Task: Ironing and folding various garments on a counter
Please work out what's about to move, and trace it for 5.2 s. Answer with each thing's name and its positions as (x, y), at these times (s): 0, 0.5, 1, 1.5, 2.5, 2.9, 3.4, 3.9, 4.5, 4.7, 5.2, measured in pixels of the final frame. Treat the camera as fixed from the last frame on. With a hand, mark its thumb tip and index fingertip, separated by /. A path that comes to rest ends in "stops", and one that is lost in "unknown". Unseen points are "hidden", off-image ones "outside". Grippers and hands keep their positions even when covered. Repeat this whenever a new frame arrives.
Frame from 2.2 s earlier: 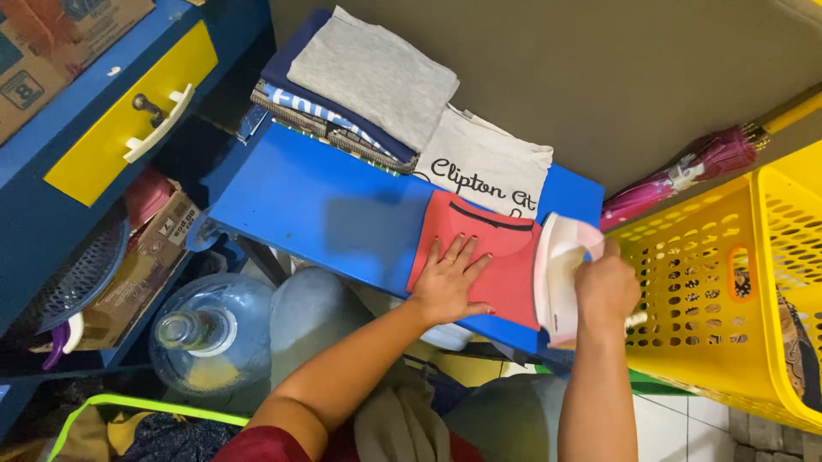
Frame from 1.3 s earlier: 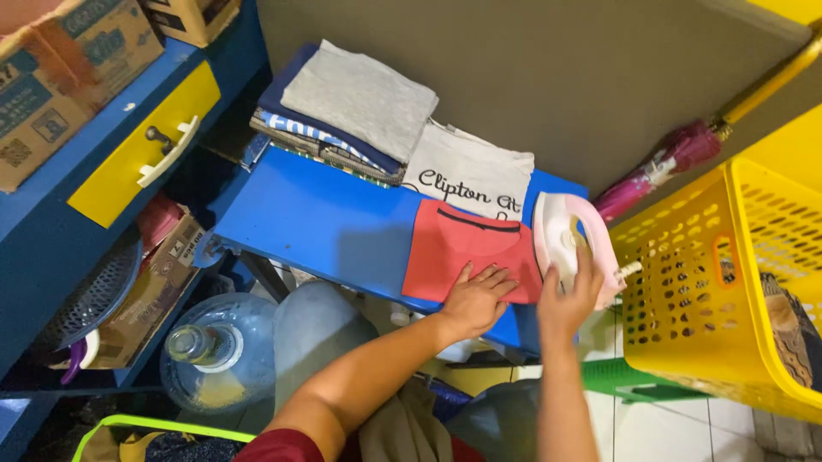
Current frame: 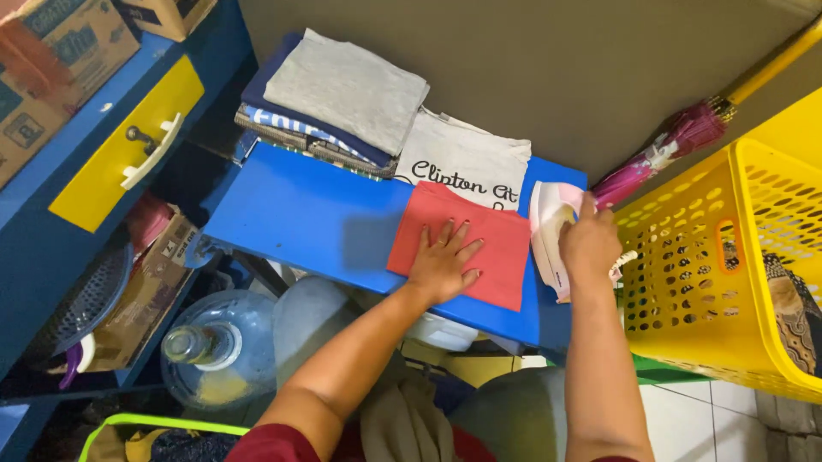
pink and white iron: (563, 239) (512, 259) (450, 243) (422, 289) (554, 258) (561, 242) (565, 247) stops
folded coral red shirt: (462, 245) (452, 246) (452, 246) (452, 246) (452, 246) (452, 246) (459, 245) (454, 243) (438, 227) (428, 229) (420, 184)
left hand: (479, 276)/(482, 246) (414, 261)/(413, 245) (402, 258)/(404, 242) (379, 264)/(374, 241) (468, 257)/(466, 229) (469, 260)/(467, 230) (470, 259)/(468, 231) (438, 217)/(453, 208) (375, 186)/(395, 179) (358, 163)/(379, 157) (317, 37)/(343, 30)
right hand: (573, 230)/(589, 198) (528, 251)/(542, 217) (454, 223)/(454, 191) (425, 275)/(420, 240) (578, 240)/(585, 221) (569, 220)/(580, 194) (500, 272)/(526, 248) (428, 254)/(442, 216) (385, 270)/(401, 231) (438, 272)/(457, 244) (474, 208)/(473, 189)

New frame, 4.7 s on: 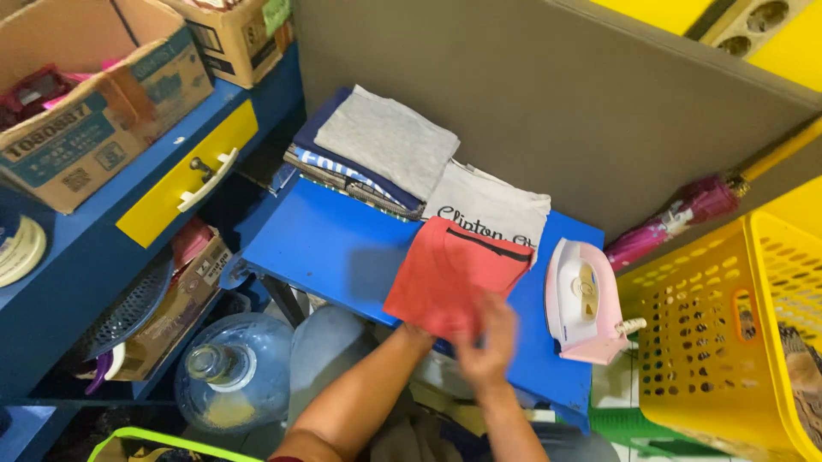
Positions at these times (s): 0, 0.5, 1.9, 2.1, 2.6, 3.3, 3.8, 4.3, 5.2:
pink and white iron: (584, 300) (584, 300) (584, 300) (584, 300) (584, 300) (584, 300) (584, 300) (584, 300) (548, 287)
folded coral red shirt: (456, 277) (450, 233) (383, 138) stops
white shirt with black lettering: (489, 209) (489, 209) (489, 209) (489, 209) (492, 215) (487, 256) (484, 283) stops
left hand: (392, 209)/(412, 204) (370, 99)/(393, 94) (465, 258)/(468, 242) (468, 275)/(475, 254) (464, 268)/(470, 245) (448, 275)/(452, 265) (465, 311)/(463, 290) (464, 310)/(462, 290) (454, 304)/(452, 301)
right hand: (462, 319)/(482, 294) (498, 259)/(497, 240) (490, 257)/(495, 236) (498, 253)/(494, 244) (502, 260)/(495, 250) (500, 303)/(494, 291) (509, 313)/(514, 289) (499, 295)/(513, 273) (567, 289)/(588, 269)

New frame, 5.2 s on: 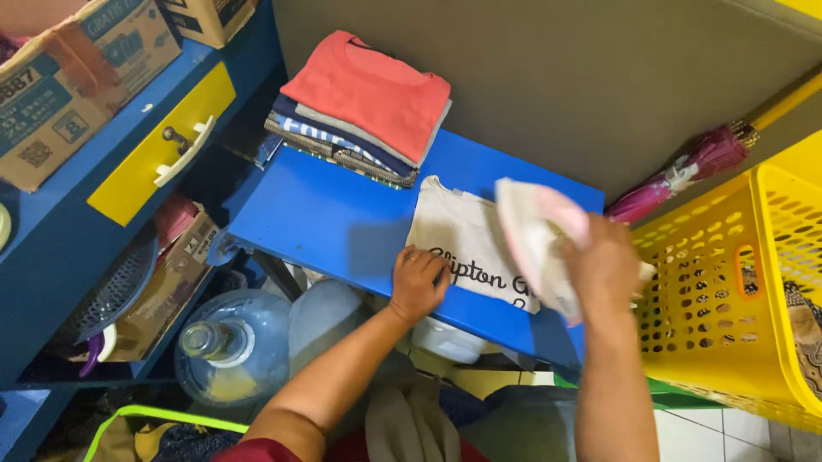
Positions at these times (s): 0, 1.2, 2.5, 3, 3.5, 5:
pink and white iron: (546, 246) (458, 258) (522, 253) (544, 254) (516, 252) (517, 262)
left hand: (449, 269)/(448, 266) (423, 258)/(417, 243) (451, 264)/(449, 247) (450, 264)/(448, 246) (449, 263)/(448, 248) (471, 284)/(464, 238)
right hand: (566, 248)/(588, 227) (467, 250)/(473, 226) (547, 239)/(549, 228) (568, 240)/(573, 227) (534, 241)/(539, 217) (531, 256)/(536, 230)

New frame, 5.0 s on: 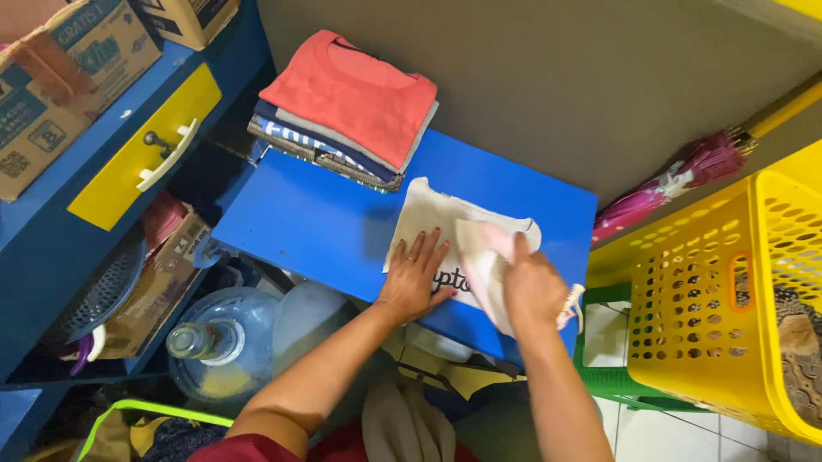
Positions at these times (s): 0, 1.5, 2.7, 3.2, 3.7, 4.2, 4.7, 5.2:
pink and white iron: (498, 269) (537, 225) (543, 221) (555, 217) (463, 237) (446, 262) (443, 277) (511, 269)
left hand: (453, 290)/(446, 244) (485, 251)/(493, 237) (475, 305)/(478, 272) (470, 298)/(472, 266) (422, 267)/(419, 256) (401, 258)/(390, 235) (401, 260)/(381, 237) (449, 282)/(446, 252)
right hand: (513, 263)/(518, 237) (560, 214)/(567, 189) (530, 237)/(546, 213) (571, 223)/(588, 196) (480, 230)/(486, 202) (460, 250)/(461, 223) (464, 267)/(460, 244) (534, 261)/(539, 238)

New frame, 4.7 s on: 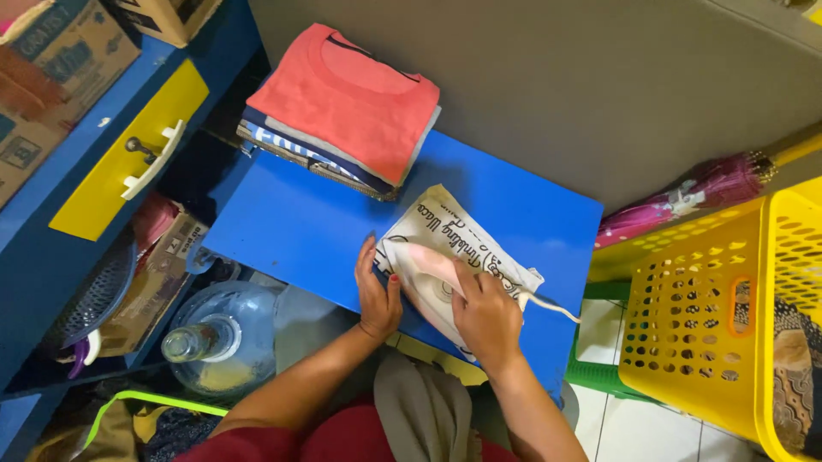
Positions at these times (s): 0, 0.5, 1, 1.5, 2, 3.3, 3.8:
pink and white iron: (439, 289) (509, 280) (531, 245) (546, 234) (562, 248) stops
white shirt with black lettering: (456, 263) (456, 263) (456, 263) (452, 255) (473, 267) (459, 184) (462, 180)
left hand: (395, 275)/(376, 250) (445, 292)/(443, 262) (460, 345)/(479, 302) (484, 313)/(493, 296) (423, 229)/(460, 226) (455, 209)/(456, 179) (452, 206)/(451, 182)
right hand: (460, 284)/(457, 261) (532, 278)/(539, 254) (554, 245)/(570, 218) (564, 232)/(586, 206) (514, 303)/(508, 292) (465, 199)/(478, 182) (478, 203)/(492, 181)

